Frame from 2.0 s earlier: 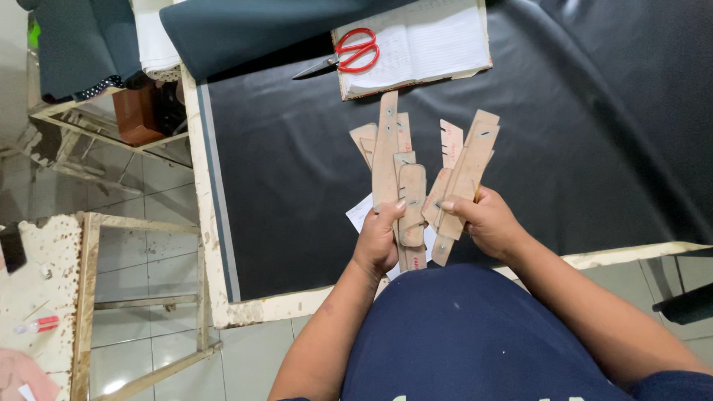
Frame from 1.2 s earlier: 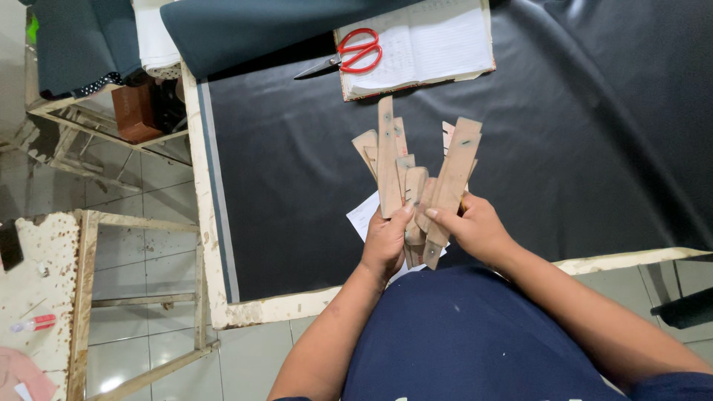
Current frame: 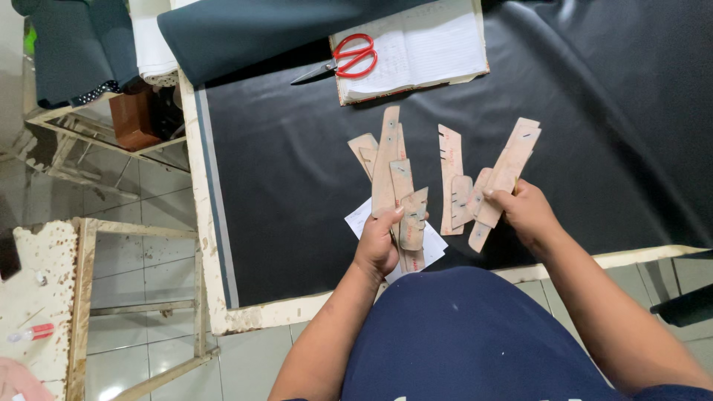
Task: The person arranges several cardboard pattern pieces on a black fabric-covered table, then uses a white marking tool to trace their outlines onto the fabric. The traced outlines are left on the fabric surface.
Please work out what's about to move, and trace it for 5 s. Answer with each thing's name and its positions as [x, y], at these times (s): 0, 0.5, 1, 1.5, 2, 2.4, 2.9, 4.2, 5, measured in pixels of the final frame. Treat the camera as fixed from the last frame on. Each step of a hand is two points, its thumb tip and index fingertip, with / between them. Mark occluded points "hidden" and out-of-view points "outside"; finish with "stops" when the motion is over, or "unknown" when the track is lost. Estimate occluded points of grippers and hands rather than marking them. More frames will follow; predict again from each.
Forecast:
bunch of cardboard pattern pieces: [392, 189] [406, 186] [396, 188] [386, 186] [365, 194] [318, 215] [262, 278] [179, 196] [200, 176]
straight cardboard strip: [508, 169] [452, 173] [432, 180] [413, 188] [402, 200] [356, 226] [314, 291] [231, 216] [271, 186]
curved cardboard strip: hidden [436, 190] [423, 195] [412, 179] [380, 197] [322, 229] [258, 319] [141, 220] [176, 193]
left hand: [400, 208]/[415, 197] [427, 214]/[431, 188] [417, 210]/[429, 198] [407, 206]/[419, 192] [386, 218]/[398, 202] [335, 248]/[353, 237] [280, 320]/[294, 296] [179, 239]/[200, 226] [202, 211]/[221, 203]
right hand: [486, 192]/[481, 184] [439, 198]/[435, 191] [437, 204]/[437, 180] [430, 219]/[441, 199] [409, 230]/[416, 219] [362, 261]/[371, 250] [315, 342]/[329, 329] [232, 264]/[234, 262] [255, 228]/[282, 227]

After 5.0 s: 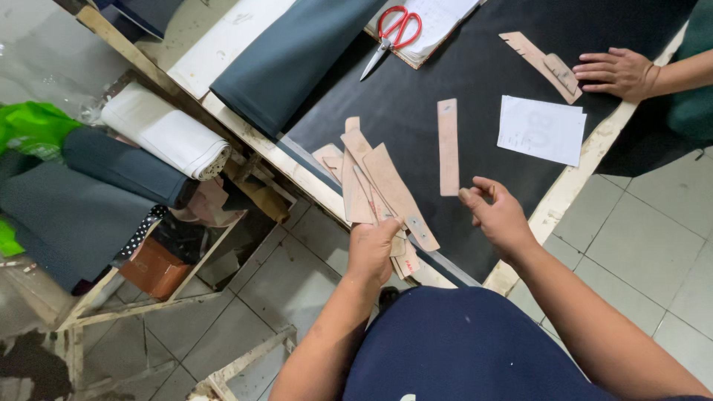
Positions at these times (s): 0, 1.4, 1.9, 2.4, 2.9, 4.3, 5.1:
bunch of cardboard pattern pieces: [365, 195] [355, 173] [374, 179] [378, 176] [371, 172] [378, 179] [378, 185]
curved cardboard strip: [399, 197] [417, 162] [461, 133] [506, 102] stops
plain cardboard strip: [373, 176] [364, 157] [387, 164] [440, 139] [431, 169] stops
cardboard strip with red lettering: hidden hidden hidden [392, 208] [390, 207] [400, 206] [422, 183]
short rounded cardboard piece: hidden hidden hidden [397, 202] [391, 196] [457, 193] hidden
short notched cardboard piece: hidden hidden hidden hidden [394, 220] [443, 202] hidden
left hand: [399, 218]/[401, 205] [388, 202]/[386, 177] [406, 210]/[408, 187] [404, 211]/[403, 181] [373, 188]/[393, 169] [384, 192]/[399, 168] [386, 200]/[389, 178]
right hand: [463, 191]/[471, 181] [466, 199]/[460, 195] [440, 215]/[439, 207] [454, 204]/[455, 203] [437, 224]/[436, 215] [453, 210]/[460, 208] [441, 236]/[443, 232]

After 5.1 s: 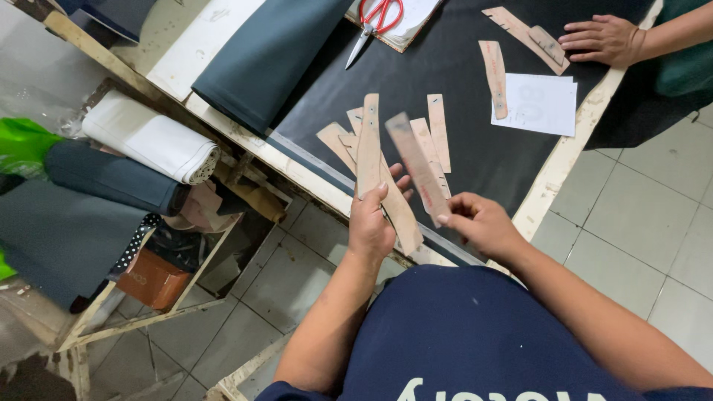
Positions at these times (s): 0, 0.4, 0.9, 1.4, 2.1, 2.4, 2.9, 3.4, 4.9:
bunch of cardboard pattern pieces: [373, 173] [386, 173] [385, 176] [379, 179] [385, 182] [392, 183] [395, 184] [396, 185] [391, 180]
cardboard strip with red lettering: [418, 167] [433, 163] [434, 160] [430, 161] [443, 150] [444, 150] [443, 151] [444, 151] [474, 86]
left hand: [382, 187]/[383, 164] [360, 178]/[398, 164] [381, 187]/[391, 172] [375, 193]/[382, 176] [383, 196]/[388, 182] [390, 200]/[395, 181] [394, 201]/[399, 184] [398, 203]/[401, 185] [403, 202]/[400, 185]
right hand: [441, 219]/[442, 215] [438, 215]/[442, 201] [423, 202]/[443, 178] [432, 200]/[449, 182] [448, 183]/[451, 185] [448, 182]/[451, 183] [449, 184]/[452, 183] [454, 182]/[452, 180] [461, 151]/[463, 146]

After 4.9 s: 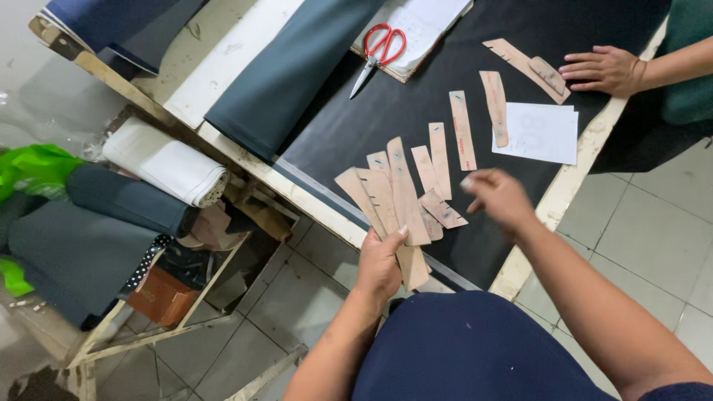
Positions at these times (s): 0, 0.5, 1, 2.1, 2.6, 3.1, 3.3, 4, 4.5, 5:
bunch of cardboard pattern pieces: [392, 207] [400, 219] [389, 194] [412, 201] [418, 204] [423, 210] [423, 206] [432, 209] [441, 209] [451, 209]
left hand: [404, 229]/[401, 212] [410, 228]/[414, 216] [399, 207]/[401, 193] [416, 225]/[417, 203] [418, 225]/[415, 204] [394, 211]/[419, 205] [393, 210]/[420, 202] [413, 219]/[422, 205] [424, 223]/[433, 209] [432, 232]/[439, 218]
right hand: [461, 180]/[463, 174] [444, 236]/[442, 235] [447, 247]/[446, 244] [460, 239]/[456, 234] [455, 239]/[454, 234] [457, 241]/[457, 228] [452, 245]/[454, 234] [446, 253]/[447, 242] [449, 257]/[447, 247] [454, 247]/[452, 242]

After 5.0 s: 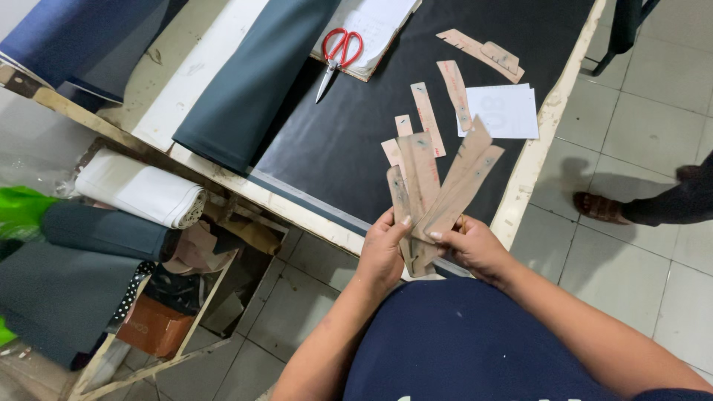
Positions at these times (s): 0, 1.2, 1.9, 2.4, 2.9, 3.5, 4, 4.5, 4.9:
bunch of cardboard pattern pieces: [426, 195] [437, 183] [425, 177] [426, 176] [436, 183] [433, 203] [453, 203] [481, 185] [489, 170]
left hand: [409, 219]/[415, 205] [424, 242]/[420, 202] [414, 225]/[408, 204] [420, 228]/[423, 212] [416, 228]/[421, 208] [411, 232]/[419, 222] [446, 235]/[449, 221] [475, 220]/[477, 207] [497, 224]/[486, 196]
right hand: [433, 231]/[432, 227] [445, 215]/[445, 215] [440, 223]/[439, 219] [440, 221]/[441, 216] [458, 221]/[456, 216] [452, 252]/[452, 247] [474, 246]/[472, 243] [509, 225]/[498, 218] [509, 204]/[505, 199]

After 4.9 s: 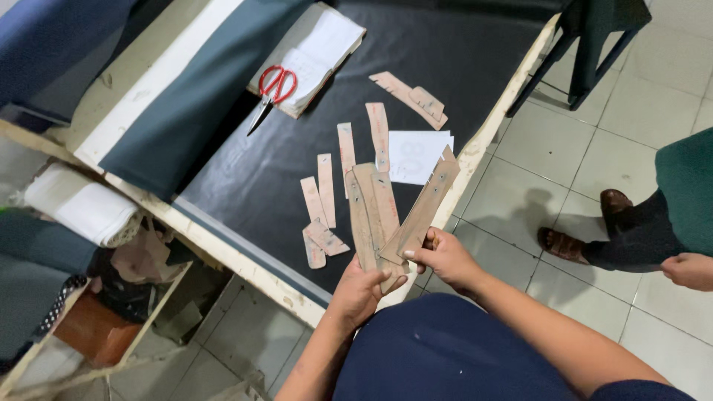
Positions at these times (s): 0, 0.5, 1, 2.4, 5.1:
bunch of cardboard pattern pieces: [390, 217] [377, 213] [370, 208] [434, 143] [444, 55]
left hand: [387, 272]/[386, 242] [380, 263]/[377, 237] [379, 256]/[375, 232] [446, 188]/[440, 180] [483, 61]/[464, 68]
right hand: [406, 252]/[406, 246] [413, 246]/[411, 241] [406, 244]/[403, 239] [457, 184]/[453, 186] outside

